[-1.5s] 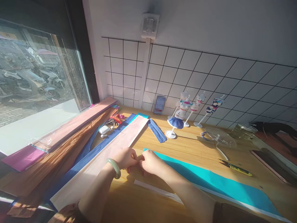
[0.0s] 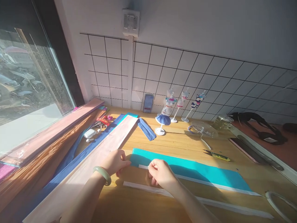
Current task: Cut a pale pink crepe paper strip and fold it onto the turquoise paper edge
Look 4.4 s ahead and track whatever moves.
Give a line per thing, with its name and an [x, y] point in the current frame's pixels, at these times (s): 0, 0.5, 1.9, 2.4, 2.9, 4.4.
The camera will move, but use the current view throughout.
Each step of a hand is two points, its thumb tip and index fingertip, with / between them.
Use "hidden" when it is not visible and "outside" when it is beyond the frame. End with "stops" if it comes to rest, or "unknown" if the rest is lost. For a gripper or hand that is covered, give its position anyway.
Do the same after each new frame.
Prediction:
narrow pale pink crepe paper strip: [202, 201] [202, 201] [202, 201] [193, 184] [184, 189] [190, 165]
white tape backing strip: [197, 181] [196, 179] [200, 181] [192, 175] stops
right hand: [150, 169]/[150, 172] [141, 161]/[139, 159] [230, 184]/[226, 187] [191, 191]/[190, 196] [184, 200]/[184, 202] [152, 166]/[149, 172]

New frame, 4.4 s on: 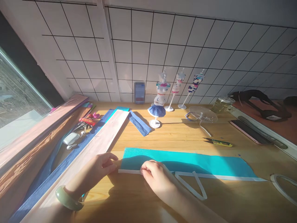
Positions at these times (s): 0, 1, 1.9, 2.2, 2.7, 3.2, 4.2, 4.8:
narrow pale pink crepe paper strip: [190, 174] [182, 169] [184, 166] [183, 165] [183, 164] [183, 164] [183, 164] [199, 171]
left hand: [118, 165]/[119, 164] [121, 168]/[118, 175] [120, 166]/[115, 173] [120, 166]/[115, 174] [121, 165]/[116, 173] [121, 166]/[116, 173] [124, 161]/[117, 165] [124, 162]/[118, 167]
right hand: [146, 170]/[142, 177] [147, 168]/[144, 173] [152, 170]/[148, 173] [152, 171]/[149, 174] [155, 168]/[152, 174] [155, 167]/[153, 172] [155, 167]/[153, 173] [164, 168]/[159, 169]

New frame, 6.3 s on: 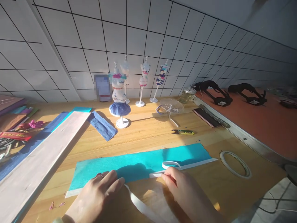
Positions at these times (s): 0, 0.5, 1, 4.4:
narrow pale pink crepe paper strip: [142, 206] [143, 206] [136, 196] [174, 178]
white tape backing strip: [169, 168] [189, 167] stops
left hand: [113, 186]/[123, 183] [118, 193]/[123, 185] [115, 187]/[123, 183] [166, 182]/[163, 172]
right hand: [166, 175]/[169, 186] [205, 168]/[203, 165] [143, 200]/[140, 201] [180, 181]/[171, 181]

